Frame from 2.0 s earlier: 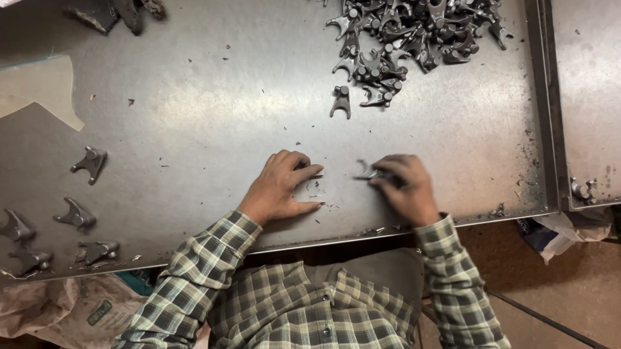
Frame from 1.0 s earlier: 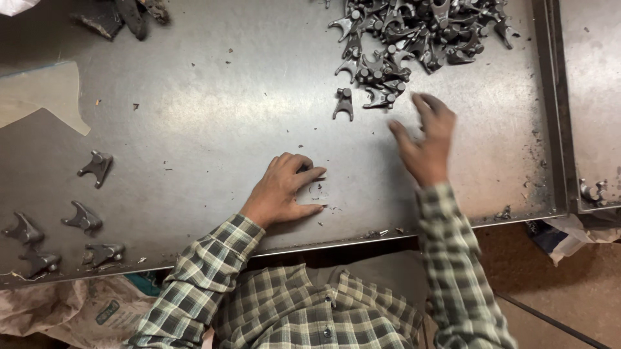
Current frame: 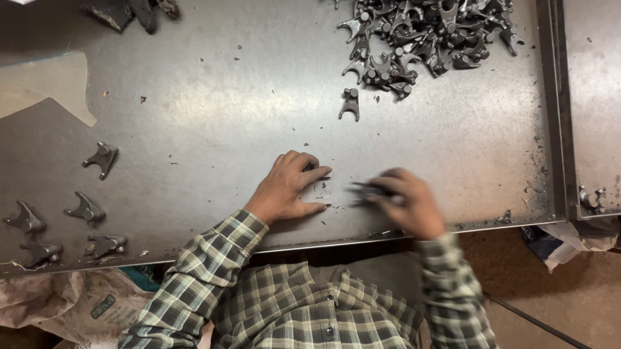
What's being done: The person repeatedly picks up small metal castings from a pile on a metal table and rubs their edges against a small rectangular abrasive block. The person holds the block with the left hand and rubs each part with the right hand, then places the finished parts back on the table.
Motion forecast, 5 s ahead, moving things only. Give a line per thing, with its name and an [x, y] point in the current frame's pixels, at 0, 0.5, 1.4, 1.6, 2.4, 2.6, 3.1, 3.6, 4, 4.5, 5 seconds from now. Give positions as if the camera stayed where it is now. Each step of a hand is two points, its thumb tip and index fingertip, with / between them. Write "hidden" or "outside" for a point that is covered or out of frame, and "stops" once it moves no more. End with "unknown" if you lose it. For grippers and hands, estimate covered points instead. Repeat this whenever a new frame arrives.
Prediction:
forked metal casting: [350, 104] [350, 104] [339, 188] [340, 189] hidden hidden hidden hidden hidden hidden hidden
forked metal casting: hidden hidden hidden hidden hidden hidden [383, 166] [393, 166] [352, 191] [368, 205] hidden
forked metal casting: hidden hidden hidden hidden hidden hidden hidden [404, 165] [404, 165] [404, 165] [382, 173]
right hand: [373, 197]/[372, 183] [378, 118]/[347, 96] [348, 196]/[344, 179] [355, 195]/[351, 179] [352, 65]/[370, 45] [354, 114]/[364, 88] [387, 181]/[381, 168] [395, 155]/[402, 140] [351, 204]/[355, 185] [377, 211]/[375, 194] [379, 182]/[387, 168]

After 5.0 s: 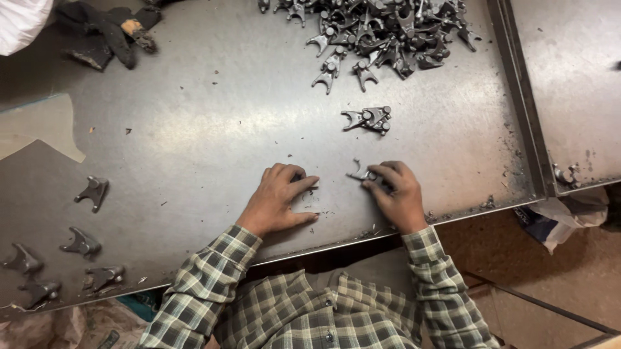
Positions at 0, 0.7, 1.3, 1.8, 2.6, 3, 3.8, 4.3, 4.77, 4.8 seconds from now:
forked metal casting: [364, 174] [324, 197] [579, 110] hidden hidden hidden hidden hidden hidden hidden
forked metal casting: [377, 123] [377, 123] [377, 123] [370, 174] [545, 140] hidden hidden hidden hidden hidden
forked metal casting: [377, 113] [377, 113] [377, 113] [377, 113] [377, 113] [382, 124] [323, 194] [565, 96] hidden hidden
forked metal casting: [355, 119] [355, 119] [355, 119] [355, 119] [355, 119] [355, 119] [355, 119] [355, 119] [342, 183] [340, 186]
right hand: [366, 183]/[371, 169] [334, 205]/[332, 189] [419, 154]/[432, 137] [368, 179]/[373, 161] [482, 155]/[525, 131] [380, 127]/[386, 108] [326, 200]/[328, 184] [403, 149]/[427, 120] [341, 184]/[344, 168] [341, 190]/[344, 175]

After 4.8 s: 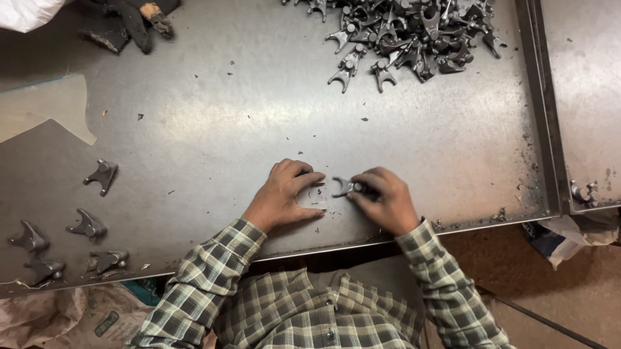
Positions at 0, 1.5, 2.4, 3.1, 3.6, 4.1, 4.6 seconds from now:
small rectangular notched block: [312, 197] [318, 194] [308, 196] [308, 212] [310, 209] stops
forked metal casting: hidden hidden hidden hidden hidden [362, 196] [338, 209]
left hand: [319, 215]/[321, 178] [329, 209]/[330, 168] [307, 216]/[302, 180] [306, 231]/[306, 194] [309, 229]/[308, 189] [310, 231]/[307, 188] [315, 228]/[313, 188]
right hand: [349, 191]/[353, 177] [396, 178]/[423, 158] outside [332, 132]/[344, 80] [328, 167]/[337, 145] [363, 207]/[369, 188] [346, 217]/[347, 199]

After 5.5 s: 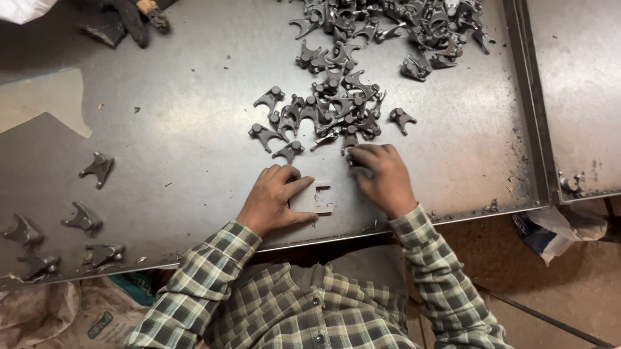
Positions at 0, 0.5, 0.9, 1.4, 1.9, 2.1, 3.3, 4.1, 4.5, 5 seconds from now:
forked metal casting: [355, 157] [351, 166] [348, 197] [333, 196] hidden hidden hidden hidden hidden hidden
forked metal casting: [350, 139] [350, 139] [350, 139] [350, 139] [350, 139] [350, 139] [335, 193] hidden hidden hidden
forked metal casting: hidden hidden hidden hidden hidden hidden hidden [378, 138] [385, 180] [346, 196]
forked metal casting: hidden hidden hidden hidden hidden hidden hidden [365, 127] [365, 173] [376, 153]
right hand: [356, 173]/[353, 152] [364, 174]/[359, 156] [355, 209]/[352, 192] [342, 206]/[338, 194] [483, 171]/[508, 155] [392, 162]/[409, 144] [341, 202]/[343, 186] [368, 138]/[377, 124] [382, 184]/[390, 173] [352, 206]/[353, 188]

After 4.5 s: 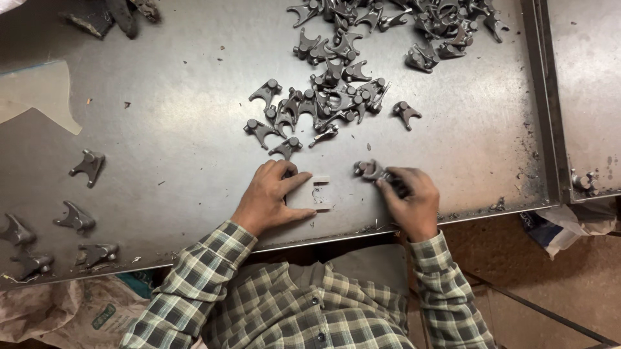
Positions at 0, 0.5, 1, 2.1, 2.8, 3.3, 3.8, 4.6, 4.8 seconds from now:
forked metal casting: [387, 177] [346, 194] [332, 193] hidden hidden hidden hidden hidden hidden
forked metal casting: [366, 170] [378, 149] [378, 149] [376, 179] [469, 179] hidden hidden hidden hidden
forked metal casting: [325, 135] [325, 135] [325, 135] [325, 135] [325, 135] [324, 134] [353, 169] [499, 158] hidden
right hand: [384, 182]/[393, 170] [352, 204]/[353, 186] [342, 201]/[338, 183] [383, 189]/[389, 168] [448, 175]/[461, 163] [328, 143]/[320, 125] [362, 178]/[363, 161] [433, 173]/[454, 153] [394, 147]/[417, 126]

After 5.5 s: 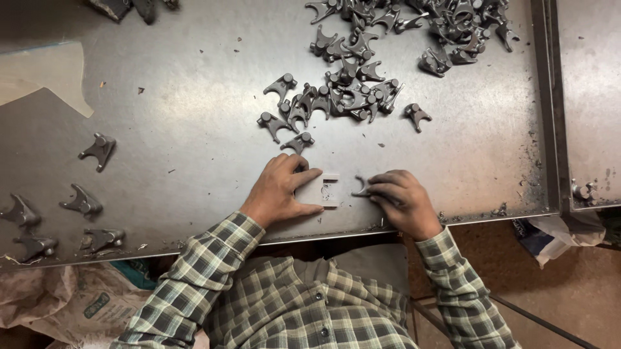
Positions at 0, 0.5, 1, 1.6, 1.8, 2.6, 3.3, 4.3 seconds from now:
forked metal casting: [368, 187] [385, 193] [582, 41] [582, 41] [582, 41] [582, 34] [558, 110] hidden
forked metal casting: [273, 124] [273, 124] [273, 124] [339, 111] stops
forked metal casting: hidden hidden hidden hidden [377, 133] [406, 166] [406, 166] [345, 192]
right hand: [372, 197]/[371, 187] [392, 206]/[392, 191] [264, 142]/[257, 102] [339, 148]/[339, 129] [371, 146]/[373, 131] [576, 3]/[597, 1] [564, 111]/[582, 88] [356, 201]/[359, 185]

